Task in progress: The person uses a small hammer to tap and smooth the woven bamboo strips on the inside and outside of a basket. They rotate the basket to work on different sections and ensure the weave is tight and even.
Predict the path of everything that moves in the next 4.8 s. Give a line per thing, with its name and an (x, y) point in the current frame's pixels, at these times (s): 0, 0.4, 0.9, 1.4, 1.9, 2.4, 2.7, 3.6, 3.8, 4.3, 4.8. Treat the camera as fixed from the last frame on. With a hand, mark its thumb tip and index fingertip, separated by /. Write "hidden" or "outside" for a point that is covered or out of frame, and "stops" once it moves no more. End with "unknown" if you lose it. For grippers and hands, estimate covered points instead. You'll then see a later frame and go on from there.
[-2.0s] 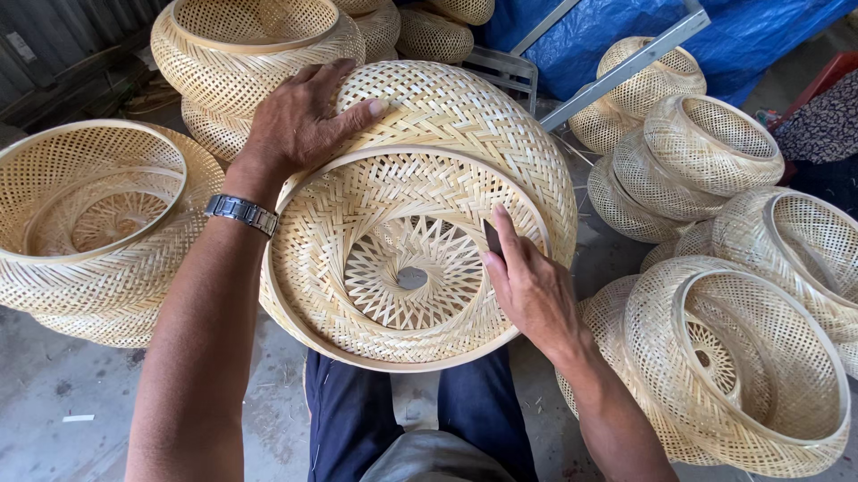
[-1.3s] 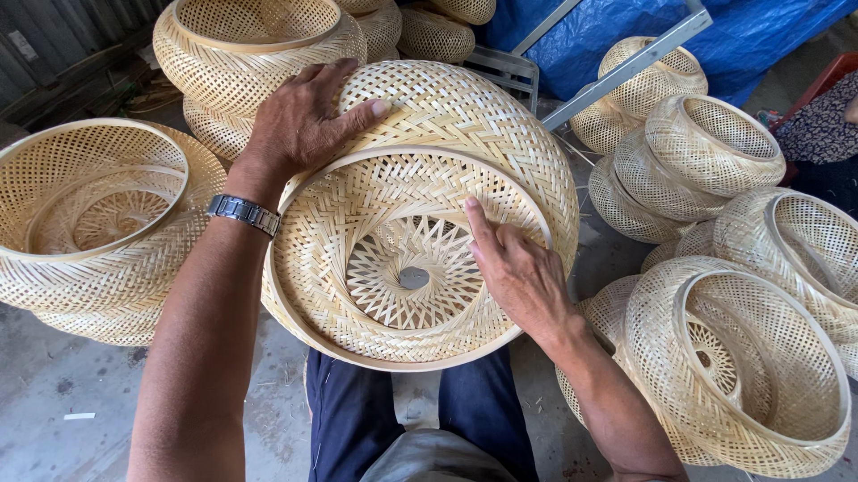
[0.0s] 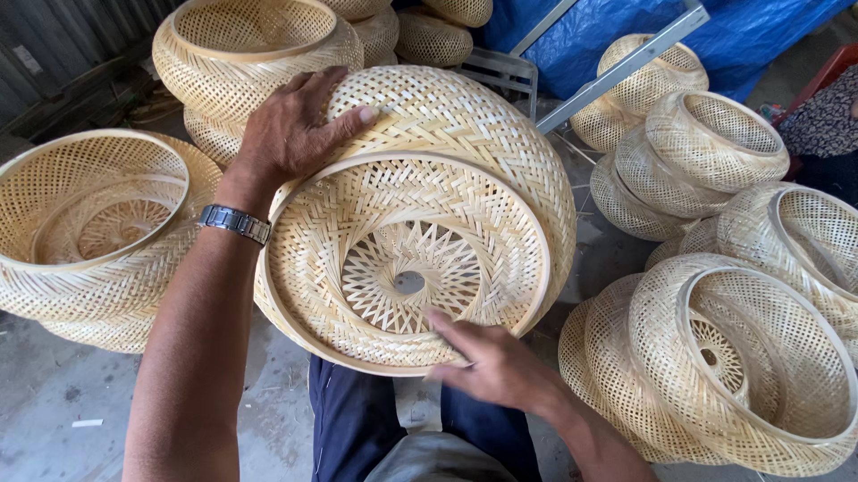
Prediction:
knife with wooden handle: (501, 364) (545, 367) (619, 297) (602, 280) (603, 296) (497, 416) (504, 391) (501, 286) (506, 291) (541, 301) (519, 280)
left hand: (373, 121)/(342, 62) (357, 115)/(324, 61) (257, 186)/(241, 154) (216, 219)/(227, 191) (413, 149)/(382, 67) (397, 138)/(373, 63) stops
right hand: (436, 372)/(434, 320) (552, 304)/(537, 310) (606, 233)/(596, 232) (569, 233)/(582, 186) (602, 230)/(601, 211) (499, 370)/(479, 356) (486, 350)/(476, 319) (429, 262)/(411, 223) (440, 268)/(424, 233) (507, 255)/(510, 219) (461, 259)/(464, 200)

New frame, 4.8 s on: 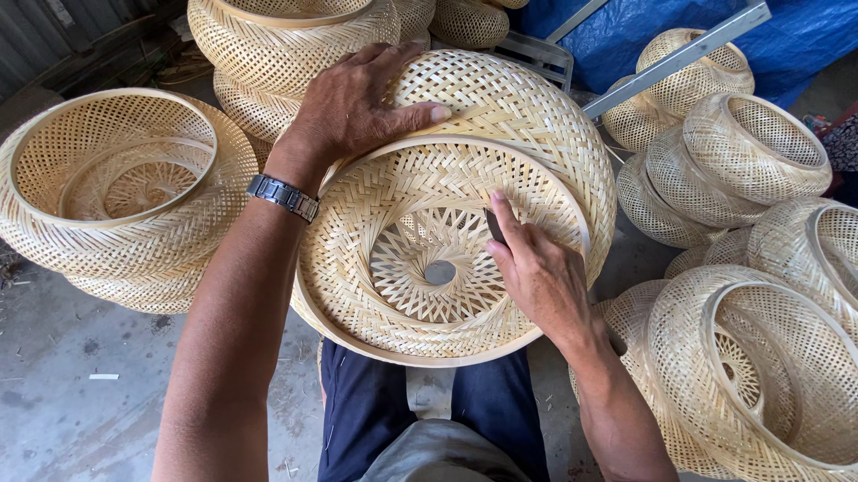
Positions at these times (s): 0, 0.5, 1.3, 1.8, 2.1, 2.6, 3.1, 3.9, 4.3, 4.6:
knife with wooden handle: (550, 278) (550, 282) (521, 287) (503, 284) (512, 276) (511, 291) (517, 259) (525, 263) (494, 284) (489, 299)
right hand: (489, 251)/(502, 191) (489, 245)/(491, 204) (478, 260)/(488, 211) (466, 252)/(477, 202) (480, 246)/(487, 203) (470, 264)/(474, 219) (475, 225)/(494, 167) (488, 219)/(487, 182) (433, 270)/(419, 236) (430, 291)/(425, 244)

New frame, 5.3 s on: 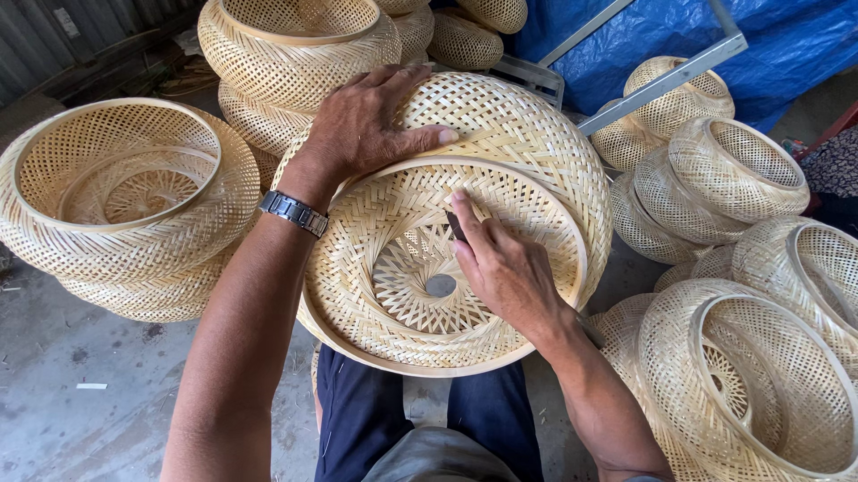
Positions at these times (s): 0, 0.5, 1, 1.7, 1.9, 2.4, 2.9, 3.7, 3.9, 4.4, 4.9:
round woven bamboo basket: (446, 225) (446, 225) (449, 224) (455, 224) (455, 225) (452, 226) (473, 227) (469, 231) (463, 229) (463, 226) (457, 227)
knife with wooden handle: (519, 278) (528, 277) (496, 354) (554, 288) (595, 313) (563, 375) (666, 298) (652, 287) (651, 352) (549, 432) (589, 379)
left hand: (448, 149)/(421, 73) (449, 148)/(422, 71) (447, 146)/(425, 66) (446, 146)/(430, 66) (444, 148)/(428, 68) (440, 142)/(419, 68) (336, 214)/(297, 157) (447, 105)/(432, 73) (428, 103)/(415, 72) (430, 93)/(419, 81) (426, 91)/(416, 82)
right hand: (454, 251)/(461, 194) (454, 245)/(447, 204) (411, 354)/(390, 321) (516, 252)/(536, 206) (592, 260)/(605, 225) (585, 319)/(556, 327) (645, 241)/(627, 231) (632, 233)/(632, 200) (693, 299)/(654, 268) (580, 386)/(545, 363) (565, 346)/(580, 303)

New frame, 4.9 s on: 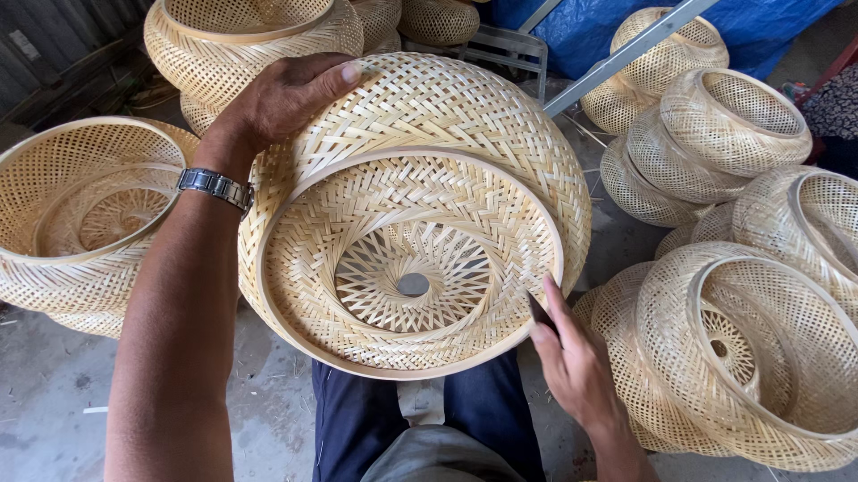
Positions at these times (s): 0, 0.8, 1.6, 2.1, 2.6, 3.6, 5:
knife with wooden handle: (566, 359) (519, 279) (522, 277) (487, 281) (443, 263) (403, 295) (447, 310)
right hand: (540, 327)/(551, 281) (472, 255)/(484, 198) (471, 253)/(468, 207) (439, 261)/(435, 209) (396, 240)/(402, 180) (375, 227)/(405, 169) (421, 257)/(416, 216)

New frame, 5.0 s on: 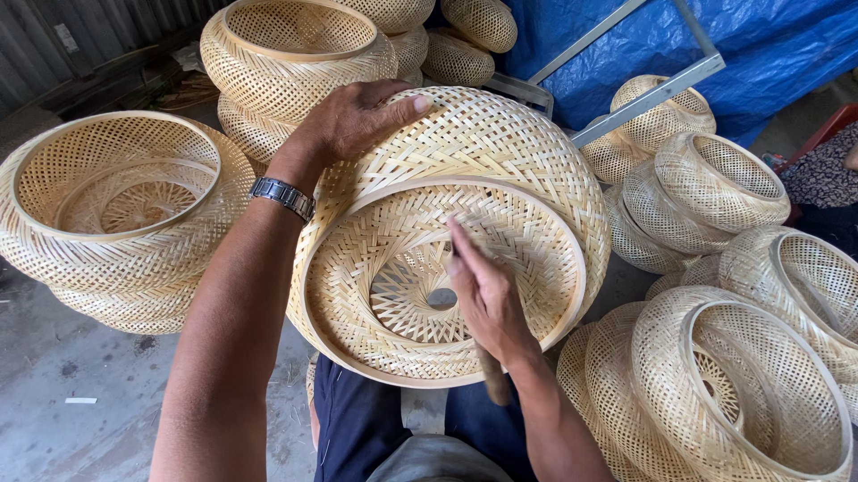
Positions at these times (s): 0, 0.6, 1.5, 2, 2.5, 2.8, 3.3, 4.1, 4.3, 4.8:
knife with wooden handle: (476, 319) (492, 331) (564, 328) (555, 308) (560, 311) (512, 369) (562, 323) (554, 317) (503, 348) (563, 313)
right hand: (456, 267)/(455, 229) (457, 306)/(456, 262) (529, 298)/(548, 254) (515, 278)/(540, 230) (514, 273)/(528, 231) (450, 354)/(432, 319) (531, 278)/(566, 236) (511, 272)/(532, 237) (453, 319)/(458, 283) (527, 270)/(555, 240)

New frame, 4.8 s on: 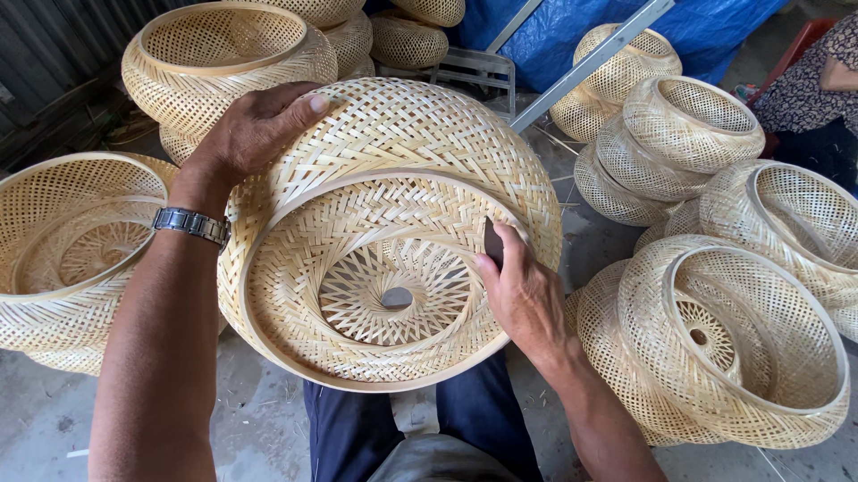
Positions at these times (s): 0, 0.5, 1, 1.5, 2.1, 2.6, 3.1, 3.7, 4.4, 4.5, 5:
knife with wooden handle: (520, 297) (522, 292) (521, 298) (521, 312) (516, 314) (512, 323) (533, 313) (531, 319) (431, 432) (465, 411) (484, 313)
right hand: (479, 258)/(501, 223) (479, 254)/(505, 214) (476, 255)/(499, 209) (475, 262)/(495, 226) (466, 269)/(473, 232) (462, 301)/(460, 258) (466, 298)/(450, 253) (471, 291)/(433, 266) (371, 449)/(345, 402) (408, 404)/(393, 359) (414, 316)/(393, 267)

